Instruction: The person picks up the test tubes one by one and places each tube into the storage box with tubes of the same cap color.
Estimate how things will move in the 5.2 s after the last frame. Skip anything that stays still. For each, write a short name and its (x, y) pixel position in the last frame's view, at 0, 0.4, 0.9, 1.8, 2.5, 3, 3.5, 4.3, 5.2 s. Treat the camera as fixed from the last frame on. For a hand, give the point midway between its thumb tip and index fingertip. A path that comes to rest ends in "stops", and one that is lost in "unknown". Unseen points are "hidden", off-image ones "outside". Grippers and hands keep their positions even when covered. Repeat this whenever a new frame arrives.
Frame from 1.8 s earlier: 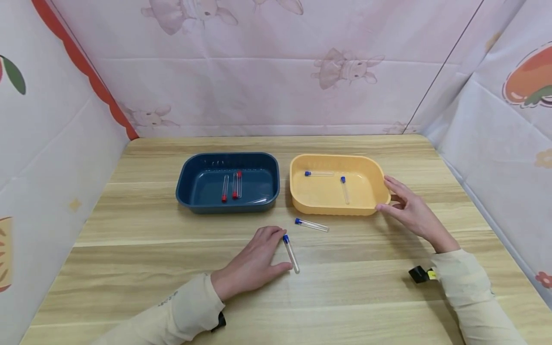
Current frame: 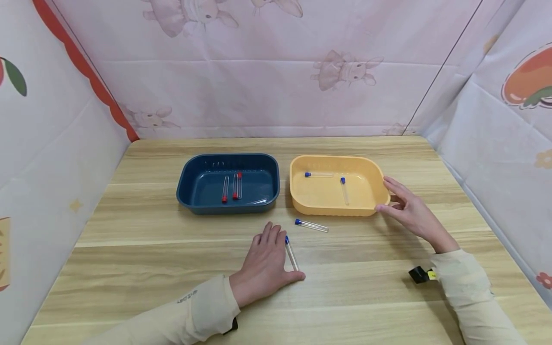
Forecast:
clear test tube with blue cap: (292, 254) (292, 254) (288, 252) (296, 238) (312, 214) (322, 195) (326, 185) (333, 180) (338, 188)
left hand: (291, 252) (291, 252) (289, 251) (298, 238) (312, 216) (321, 198) (326, 188) (333, 183) (336, 191)

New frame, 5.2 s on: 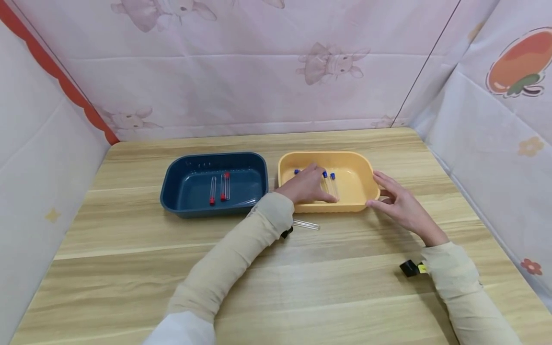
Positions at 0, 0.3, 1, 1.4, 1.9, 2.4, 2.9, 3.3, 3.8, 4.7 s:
left hand: (327, 187) (326, 188) (326, 188) (328, 185) (327, 181) (325, 168) (314, 176) (303, 198) (287, 219) (284, 224)

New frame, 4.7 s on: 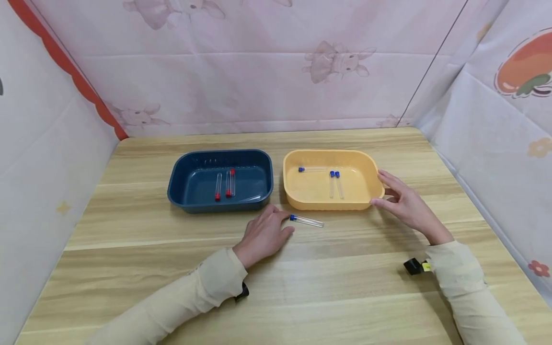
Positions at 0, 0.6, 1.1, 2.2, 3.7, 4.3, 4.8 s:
clear test tube with blue cap: (306, 221) (313, 224) (313, 228) (314, 233) (319, 236) (327, 241) (341, 248)
left hand: (288, 221) (295, 222) (298, 226) (305, 244) (314, 243) (320, 243) (339, 248)

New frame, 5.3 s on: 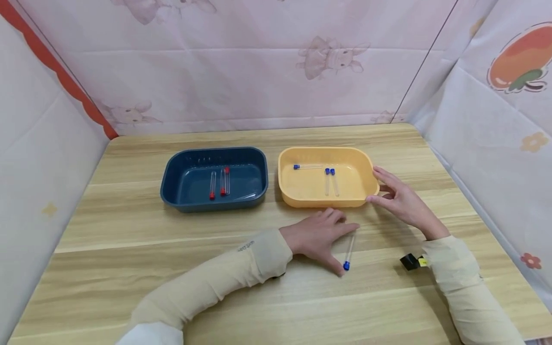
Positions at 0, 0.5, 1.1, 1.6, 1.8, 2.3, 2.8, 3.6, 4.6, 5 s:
clear test tube with blue cap: (350, 251) (356, 254) (352, 253) (349, 240) (347, 227) (328, 187) (317, 162) (318, 175) (321, 185) (320, 185)
left hand: (348, 250) (354, 255) (352, 253) (348, 239) (346, 226) (328, 187) (316, 162) (317, 174) (320, 184) (321, 183)

